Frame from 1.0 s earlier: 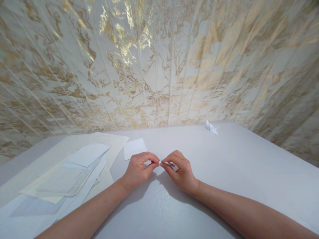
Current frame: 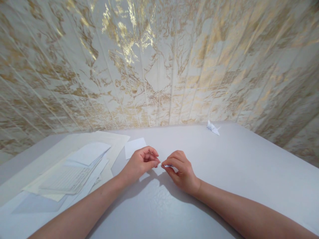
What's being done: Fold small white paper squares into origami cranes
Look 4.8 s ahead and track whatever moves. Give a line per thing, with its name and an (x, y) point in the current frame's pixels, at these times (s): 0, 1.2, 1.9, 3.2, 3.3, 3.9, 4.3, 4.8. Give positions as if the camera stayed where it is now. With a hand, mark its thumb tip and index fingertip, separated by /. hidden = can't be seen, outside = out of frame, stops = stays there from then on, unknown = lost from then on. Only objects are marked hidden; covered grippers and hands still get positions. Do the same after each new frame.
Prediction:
left hand: (160, 164)/(157, 157) (158, 165)/(157, 156) (158, 170)/(160, 161) (157, 162)/(158, 156) (157, 163)/(158, 156) (158, 160)/(159, 158) (160, 162)/(159, 166) (162, 163)/(160, 165)

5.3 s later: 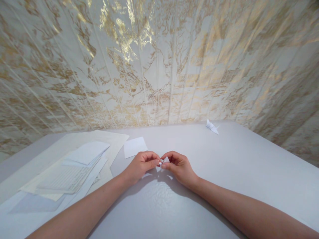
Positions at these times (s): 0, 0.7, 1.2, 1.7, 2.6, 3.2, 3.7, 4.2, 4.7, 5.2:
right hand: (160, 165)/(162, 161) (160, 167)/(163, 160) (159, 165)/(162, 165) (161, 164)/(162, 165) (161, 164)/(161, 168) (162, 162)/(164, 155) (165, 158)/(165, 162) (164, 160)/(163, 163) (163, 159)/(164, 163) (164, 160)/(165, 162)

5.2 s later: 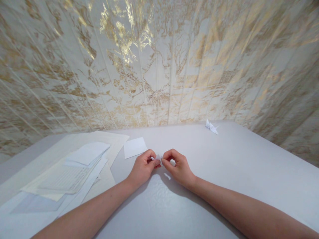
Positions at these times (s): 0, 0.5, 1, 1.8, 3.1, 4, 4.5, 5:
white origami paper crane: (159, 160) (158, 159) (157, 159) (155, 156) (158, 155) (160, 152) stops
left hand: (160, 161)/(156, 162) (160, 161)/(155, 160) (161, 164)/(160, 160) (160, 160)/(151, 150) (161, 160)/(153, 149) (160, 149)/(158, 153) (155, 144)/(156, 149) (156, 149)/(155, 151)
right hand: (164, 159)/(164, 162) (163, 159)/(164, 160) (162, 159)/(164, 160) (158, 162)/(161, 162) (162, 161)/(165, 162) (162, 151)/(164, 153) stops

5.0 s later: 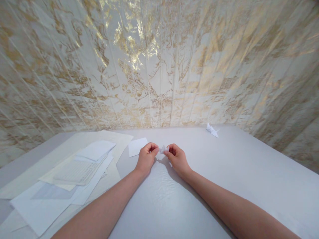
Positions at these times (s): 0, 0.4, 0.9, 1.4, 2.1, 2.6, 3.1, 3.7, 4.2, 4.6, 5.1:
left hand: (159, 149)/(158, 151) (156, 149)/(157, 151) (157, 149)/(157, 151) (159, 150)/(157, 151) (158, 148)/(156, 144) (160, 149)/(155, 145) (165, 153)/(161, 151) (167, 156)/(162, 152) (167, 154)/(160, 150) (163, 148)/(160, 150) (163, 154)/(161, 150)

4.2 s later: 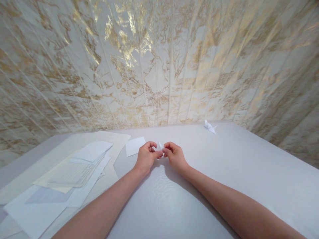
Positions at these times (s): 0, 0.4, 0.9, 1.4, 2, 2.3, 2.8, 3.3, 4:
white origami paper crane: (159, 149) (159, 148) (159, 152) (159, 151) (160, 151) (161, 155) (163, 159) stops
left hand: (165, 152)/(157, 148) (160, 146)/(158, 148) (160, 152)/(158, 148) (161, 152)/(154, 148) (161, 153)/(159, 148) (163, 156)/(161, 151) (163, 158)/(163, 156) (159, 152)/(159, 151) (160, 154)/(159, 157)

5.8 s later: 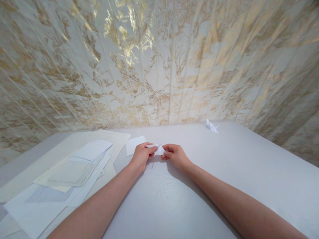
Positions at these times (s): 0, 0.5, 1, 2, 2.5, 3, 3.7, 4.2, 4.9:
white origami paper crane: (158, 150) (160, 152) (159, 151) (180, 137) (223, 135) (223, 135) (222, 134) stops
left hand: (160, 147)/(156, 148) (162, 150)/(155, 147) (155, 141)/(157, 145) (163, 151)/(162, 148) (164, 153)/(163, 151) (164, 153)/(163, 151) (165, 153)/(164, 151) (163, 151)/(161, 149) (137, 150)/(132, 139)
right hand: (162, 155)/(159, 152) (167, 150)/(162, 147) (165, 151)/(162, 152) (186, 138)/(182, 138) (230, 136)/(225, 135) (227, 134)/(224, 131) (227, 132)/(224, 129) (195, 139)/(193, 135) (156, 155)/(152, 152)

